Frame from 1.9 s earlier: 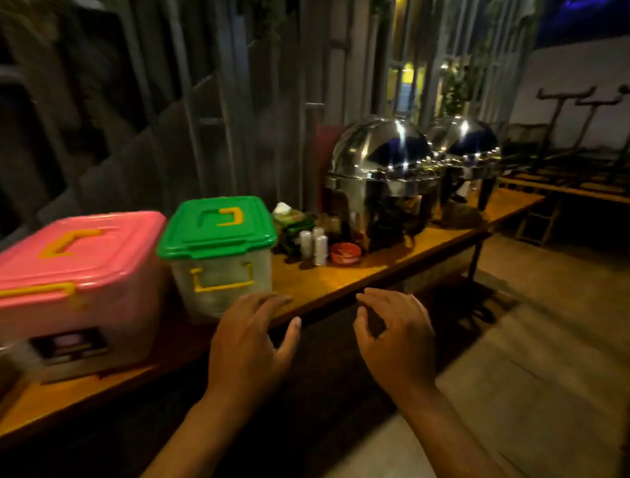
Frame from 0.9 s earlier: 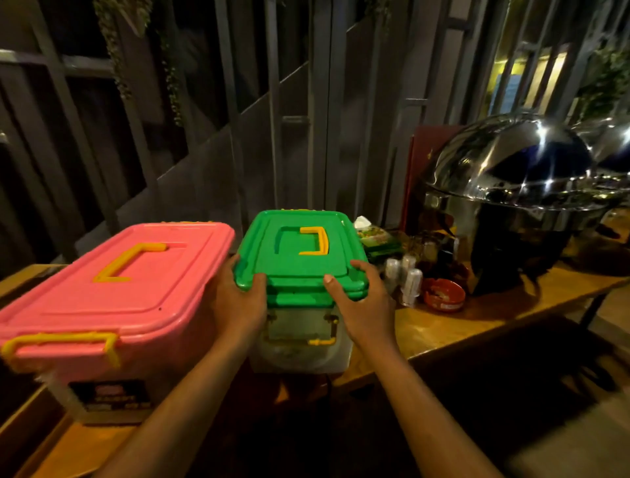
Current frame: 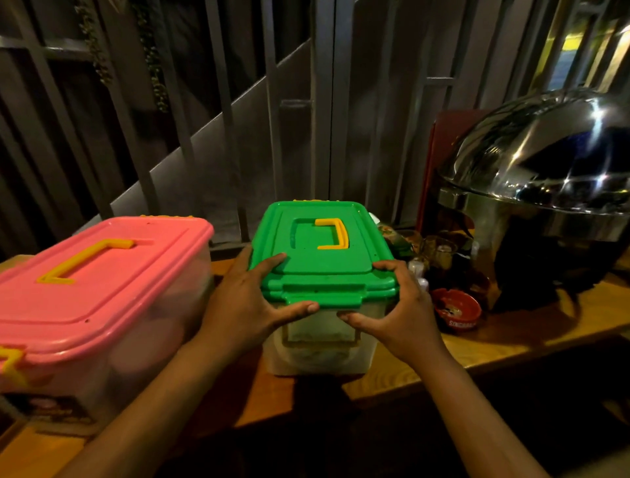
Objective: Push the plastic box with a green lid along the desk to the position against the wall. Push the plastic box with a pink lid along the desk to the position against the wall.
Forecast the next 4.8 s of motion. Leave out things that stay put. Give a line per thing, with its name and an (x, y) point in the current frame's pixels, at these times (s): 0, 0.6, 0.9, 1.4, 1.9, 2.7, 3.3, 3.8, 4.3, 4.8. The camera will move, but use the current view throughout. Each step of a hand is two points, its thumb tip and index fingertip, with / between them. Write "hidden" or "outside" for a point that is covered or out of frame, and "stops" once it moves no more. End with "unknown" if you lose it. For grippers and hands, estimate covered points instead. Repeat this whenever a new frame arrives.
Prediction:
plastic box with green lid: (321, 278) (329, 260) (328, 251) (325, 239) (321, 239) (339, 235) stops
plastic box with pink lid: (98, 313) (98, 313) (98, 313) (98, 313) (98, 313) (98, 313) (125, 307) (161, 302) (214, 284) (219, 277)
left hand: (316, 307)/(286, 255) (332, 272)/(297, 236) (335, 258)/(299, 226) (340, 239)/(302, 216) (340, 238)/(302, 214) (114, 311)/(112, 301) outside (21, 325)/(25, 301) (155, 303)/(125, 282) (201, 308)/(179, 253)
right hand: (343, 317)/(375, 266) (359, 286)/(375, 237) (357, 270)/(371, 224) (356, 253)/(368, 215) (353, 251)/(367, 215) (217, 305)/(215, 293) outside/(45, 320) (76, 354)/(126, 315) (180, 319)/(223, 286) (227, 310)/(242, 249)

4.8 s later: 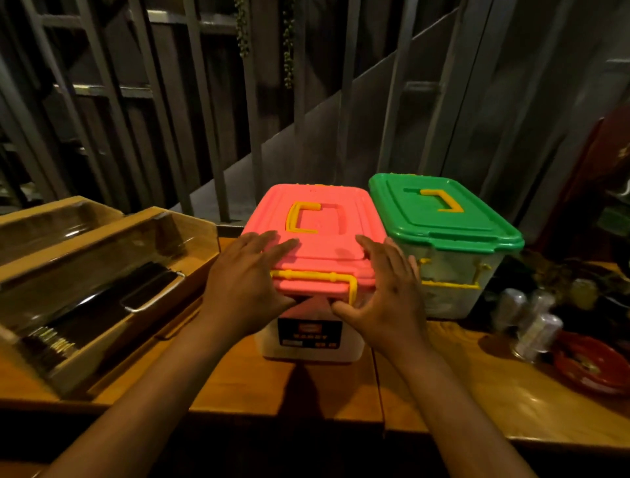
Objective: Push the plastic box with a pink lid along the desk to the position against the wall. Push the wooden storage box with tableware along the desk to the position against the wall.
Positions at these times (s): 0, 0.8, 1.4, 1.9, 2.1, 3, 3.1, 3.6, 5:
plastic box with pink lid: (315, 261) (317, 235) (321, 232) (331, 231) (342, 232) stops
wooden box with black chopsticks: (108, 296) (108, 296) (108, 296) (108, 296) (108, 296) (128, 288) (128, 288) (134, 286) (204, 287)
left hand: (308, 294)/(294, 233) (308, 246)/(297, 203) (306, 242)/(294, 203) (239, 272)/(241, 251) (192, 290)/(193, 269) outside outside outside/(2, 263) (103, 326)/(111, 268)
right hand: (334, 302)/(357, 241) (326, 249)/(348, 207) (326, 245)/(348, 204) (301, 263)/(319, 227) (255, 276)/(265, 247) outside/(40, 280) outside/(43, 279) outside/(41, 282) (123, 345)/(171, 281)

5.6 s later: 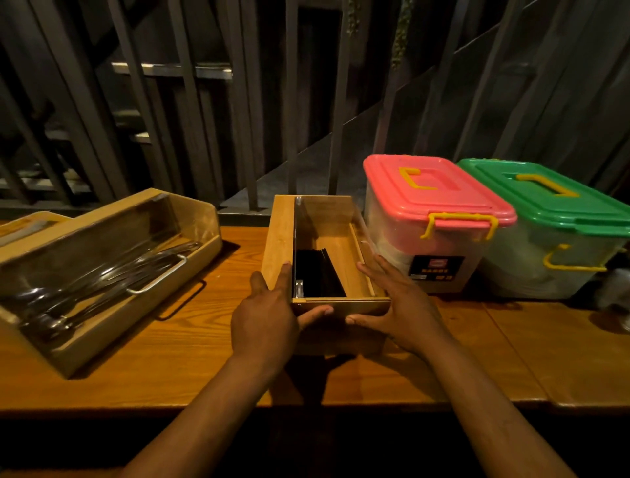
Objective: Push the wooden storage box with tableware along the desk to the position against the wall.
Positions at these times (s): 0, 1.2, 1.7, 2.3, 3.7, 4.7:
wooden box with black chopsticks: (323, 268) (318, 241) (338, 244) stops
wooden box with metal tongs: (106, 271) (106, 271) (106, 271) (111, 268) (185, 273) (206, 256)
left hand: (332, 308)/(286, 254) (290, 290)/(281, 258) (73, 308)/(73, 289) outside (114, 298)/(81, 270) (172, 299)/(164, 242)
right hand: (347, 316)/(359, 257) (330, 275)/(342, 238) (137, 305)/(149, 273) outside/(9, 282) (151, 336)/(171, 285) (187, 312)/(210, 254)

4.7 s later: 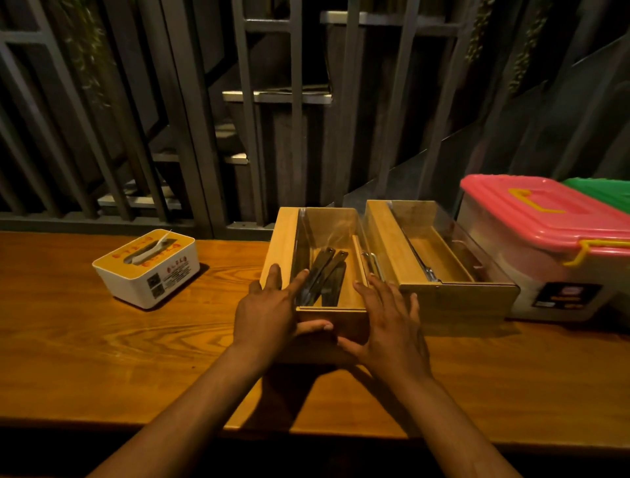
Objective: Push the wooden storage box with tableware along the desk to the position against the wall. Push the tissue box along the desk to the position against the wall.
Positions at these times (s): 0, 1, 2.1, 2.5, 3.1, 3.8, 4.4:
wooden box with metal tongs: (320, 276) (320, 258) (333, 263) stops
white and orange tissue box: (148, 268) (148, 268) (152, 267) (169, 275) (222, 258) (243, 235) (231, 233)
left hand: (333, 323)/(304, 265) (328, 289)/(302, 246) (115, 263)/(103, 252) (152, 278)/(135, 265) (214, 270)/(213, 258) (236, 248)/(238, 232) (239, 236)/(237, 215)
right hand: (336, 336)/(356, 278) (332, 301)/(352, 251) (133, 310)/(153, 273) (159, 308)/(176, 272) (235, 266)/(239, 268) (260, 264)/(260, 240) (253, 223)/(264, 212)

